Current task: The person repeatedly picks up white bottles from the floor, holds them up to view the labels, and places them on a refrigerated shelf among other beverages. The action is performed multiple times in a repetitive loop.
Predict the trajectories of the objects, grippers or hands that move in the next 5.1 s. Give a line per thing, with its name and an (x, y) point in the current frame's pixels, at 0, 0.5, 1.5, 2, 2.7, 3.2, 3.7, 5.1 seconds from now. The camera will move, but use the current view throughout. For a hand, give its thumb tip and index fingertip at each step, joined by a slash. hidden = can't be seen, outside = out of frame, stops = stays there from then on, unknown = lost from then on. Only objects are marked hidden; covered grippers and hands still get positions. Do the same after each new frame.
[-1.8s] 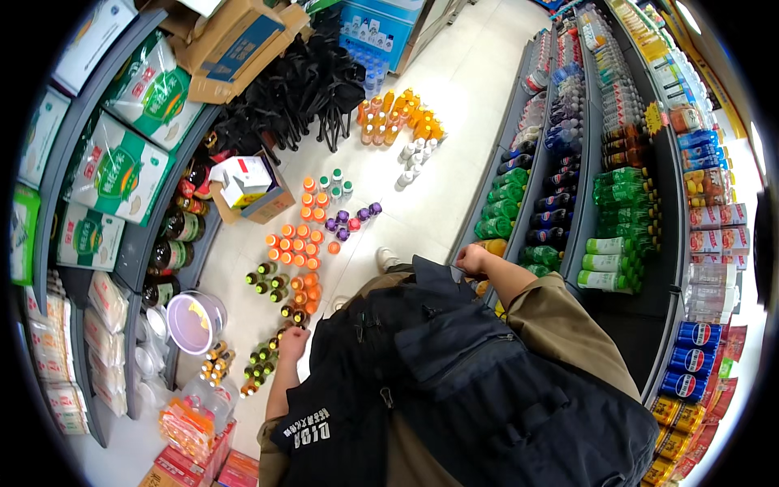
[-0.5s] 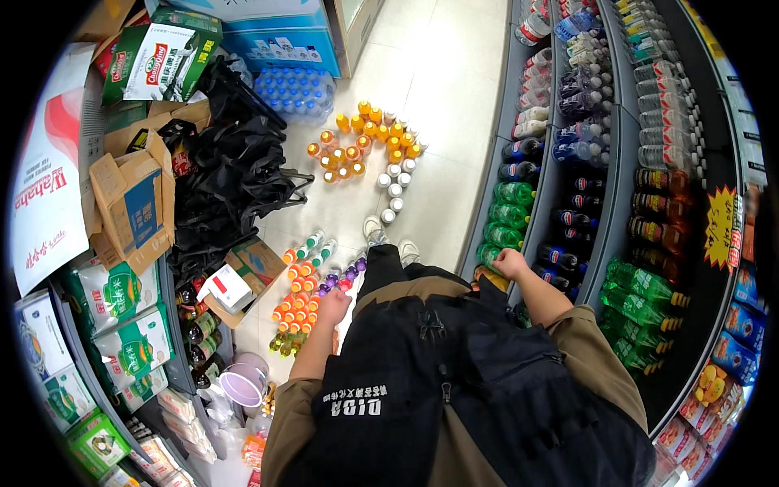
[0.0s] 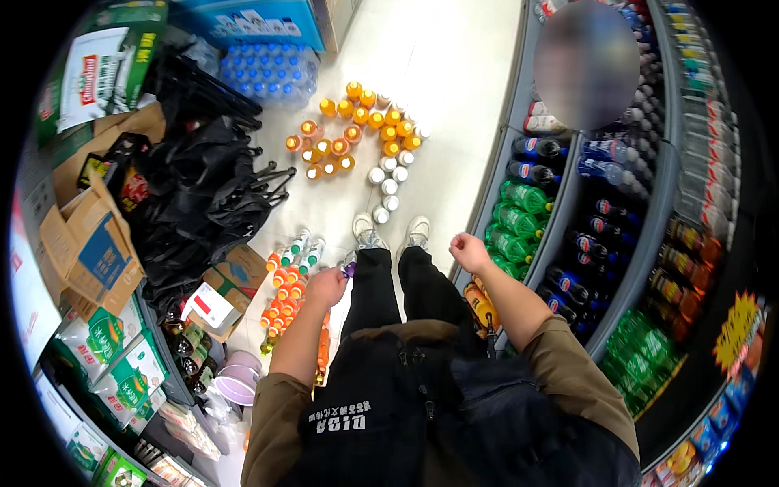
white coconut drink bottle: (389, 203) (389, 203) (412, 208) (526, 246) (605, 419) (564, 468) (548, 477) (531, 469)
white coconut drink bottle: (381, 215) (381, 215) (373, 222) (426, 242) (540, 420) (524, 464) (534, 464) (544, 454)
left hand: (344, 281)/(340, 279) (386, 248)/(382, 241) (375, 228)/(368, 218) (406, 222)/(419, 203) (598, 391)/(577, 407) (568, 448)/(548, 460) (577, 452)/(554, 462) (566, 458)/(554, 449)
right hand: (452, 248)/(455, 245) (408, 218)/(400, 206) (418, 216)/(416, 206) (542, 255)/(543, 229) (632, 416)/(652, 386) (559, 483)/(598, 442) outside/(562, 465) (532, 477)/(546, 456)

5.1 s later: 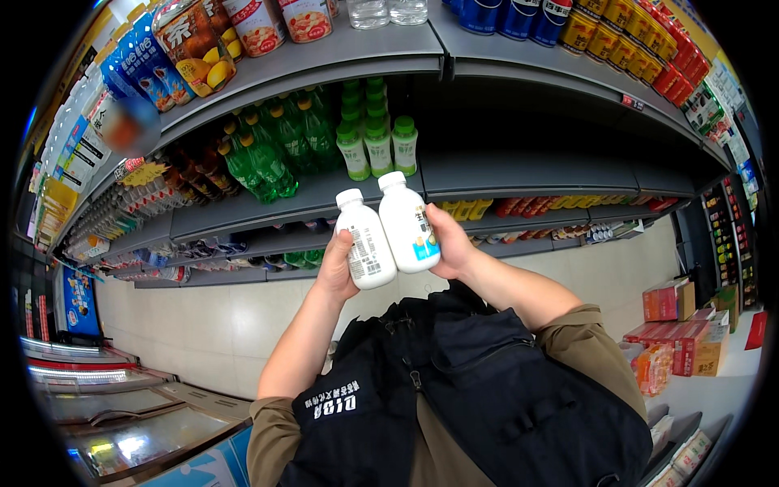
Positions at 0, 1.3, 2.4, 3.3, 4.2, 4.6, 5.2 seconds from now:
white coconut drink bottle: (408, 225) (413, 248) (416, 234) (416, 239) (408, 230) (405, 228) (412, 215)
left hand: (340, 226)/(370, 215) (335, 234)/(367, 221) (341, 228)/(371, 213) (361, 255)/(366, 210) (360, 249)/(363, 212) (354, 248)/(363, 214) (362, 234)/(373, 202)
right hand: (421, 210)/(394, 205) (427, 247)/(404, 212) (436, 232)/(411, 195) (437, 232)/(402, 208) (411, 247)/(412, 193) (402, 257)/(421, 191) (398, 241)/(427, 180)

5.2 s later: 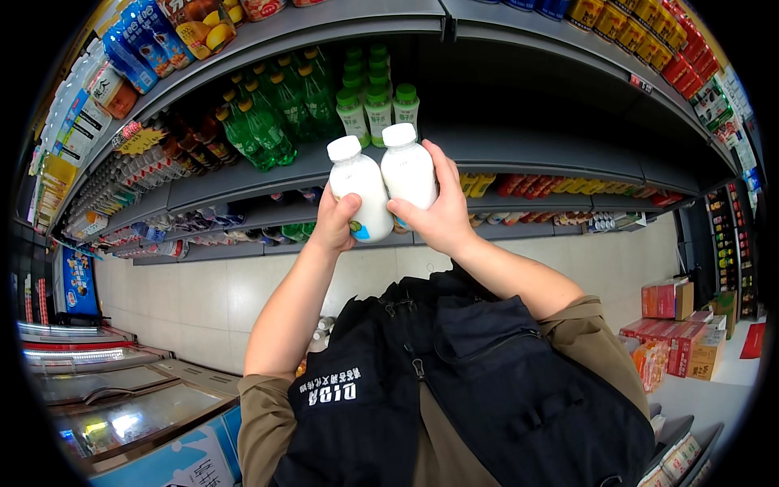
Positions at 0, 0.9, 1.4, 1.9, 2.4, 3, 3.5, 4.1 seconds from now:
white coconut drink bottle: (408, 174) (417, 174) (422, 174) (476, 127) (424, 79) (422, 73) (434, 72) (434, 72)
white coconut drink bottle: (360, 191) (361, 191) (375, 194) (407, 200) (417, 205) (426, 193) (445, 148) (430, 97)
left hand: (355, 195)/(369, 166) (319, 194)/(368, 164) (358, 193)/(381, 159) (403, 203)/(400, 175) (422, 216)/(407, 186) (434, 208)/(413, 173) (460, 166)/(428, 132) (446, 226)/(439, 196)

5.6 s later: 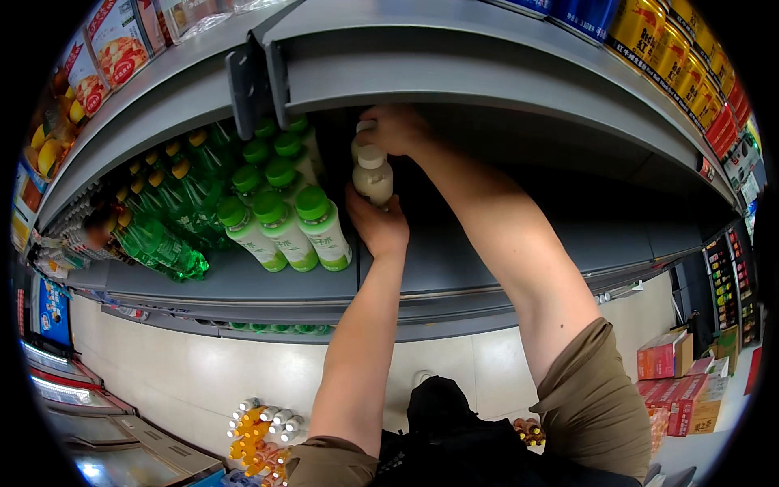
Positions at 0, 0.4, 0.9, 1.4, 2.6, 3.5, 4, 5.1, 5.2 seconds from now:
white coconut drink bottle: hidden hidden hidden hidden (272, 439) (274, 436) (242, 432) (261, 396) (256, 400)
left hand: (396, 199)/(348, 181) (401, 201)/(360, 178) (401, 203)/(360, 182) (405, 200)/(365, 185) outside (299, 439)/(292, 437) (278, 443)/(268, 437) (304, 433)/(294, 436) (298, 438)/(288, 439)
right hand: (361, 134)/(366, 119) (371, 135)/(376, 119) (366, 125)/(380, 116) (375, 130)/(383, 122) (344, 422)/(337, 421) (319, 413)/(317, 411) (290, 434)/(273, 421) (297, 405)/(283, 383) (295, 410)/(279, 386)

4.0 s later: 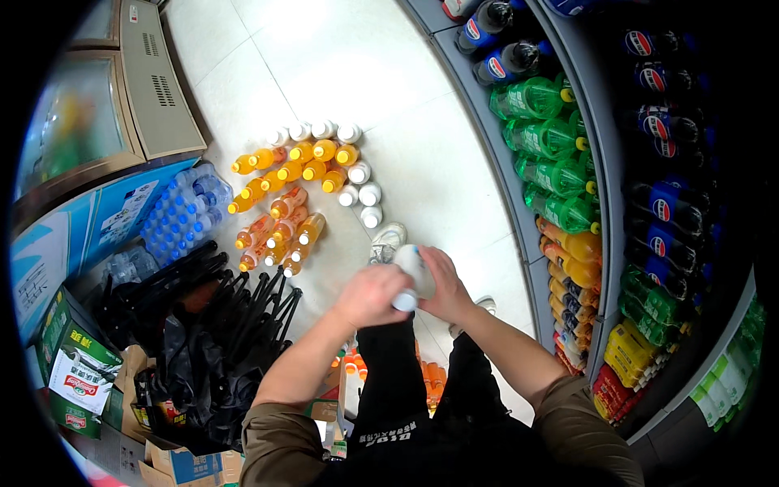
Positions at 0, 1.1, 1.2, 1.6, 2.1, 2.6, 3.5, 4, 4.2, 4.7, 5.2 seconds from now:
white coconut drink bottle: (411, 275) (508, 263) (522, 286) (632, 457) outside hidden outside outside stops
white coconut drink bottle: (371, 217) (370, 240) (377, 249) (541, 452) hidden hidden hidden outside outside outside outside
left hand: (407, 304)/(407, 288) (376, 245)/(357, 232) (378, 259)/(361, 242) (511, 446)/(511, 354) unknown
right hand: (420, 290)/(423, 256) (479, 279)/(508, 247) (484, 296)/(517, 261) (580, 425)/(632, 390) outside/(665, 448) outside/(662, 485) (651, 485)/(662, 473) (647, 482)/(656, 471) (644, 484)/(655, 464) outside/(660, 468) (648, 484)/(659, 471)

